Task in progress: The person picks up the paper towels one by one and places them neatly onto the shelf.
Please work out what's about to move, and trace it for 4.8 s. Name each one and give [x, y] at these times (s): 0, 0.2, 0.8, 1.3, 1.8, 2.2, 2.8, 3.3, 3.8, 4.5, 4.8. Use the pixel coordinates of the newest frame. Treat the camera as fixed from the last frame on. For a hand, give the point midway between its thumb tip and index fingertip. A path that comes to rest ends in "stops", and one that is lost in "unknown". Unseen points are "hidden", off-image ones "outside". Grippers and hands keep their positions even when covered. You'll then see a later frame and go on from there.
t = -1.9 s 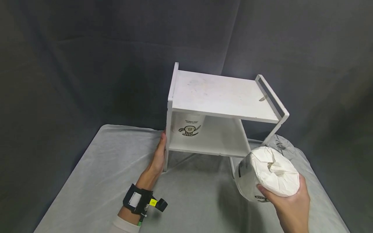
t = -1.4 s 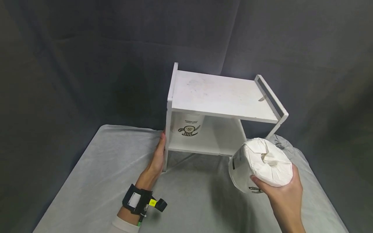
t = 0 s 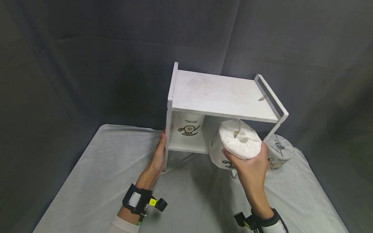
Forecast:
white wrapped paper roll: [234, 144] [233, 141] [230, 135] [228, 131] [227, 128] [225, 126] stops
right hand: [235, 142] [234, 138] [232, 128] [228, 121] [229, 114] [228, 112] [227, 111] [226, 112] [227, 117] [228, 130] [228, 136]

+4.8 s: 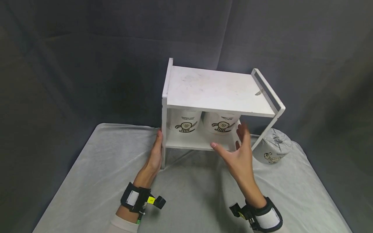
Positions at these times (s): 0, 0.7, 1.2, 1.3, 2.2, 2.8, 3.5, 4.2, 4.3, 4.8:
right hand: [226, 132] [235, 149] [255, 160] [257, 161] [278, 167] [286, 165] [290, 163] [288, 158] [287, 158] unknown

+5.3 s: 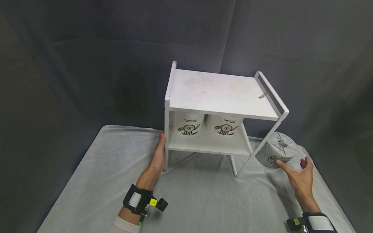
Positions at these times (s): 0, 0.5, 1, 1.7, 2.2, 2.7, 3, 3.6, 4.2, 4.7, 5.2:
right hand: [288, 156] [286, 154] [282, 151] [278, 147] [278, 146] [277, 146] [278, 146] [279, 146] [279, 147] [280, 148] [279, 150]

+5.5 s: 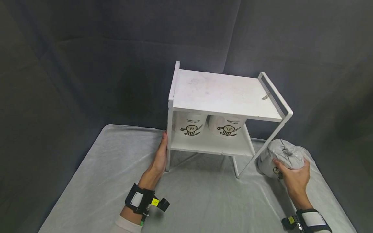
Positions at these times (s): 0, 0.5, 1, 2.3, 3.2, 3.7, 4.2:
grey wrapped paper roll: [281, 159] [284, 162] [287, 166] [291, 174] [293, 176] [296, 174] [296, 166]
right hand: [282, 155] [286, 158] [288, 162] [292, 172] [295, 174] [300, 173] [300, 166]

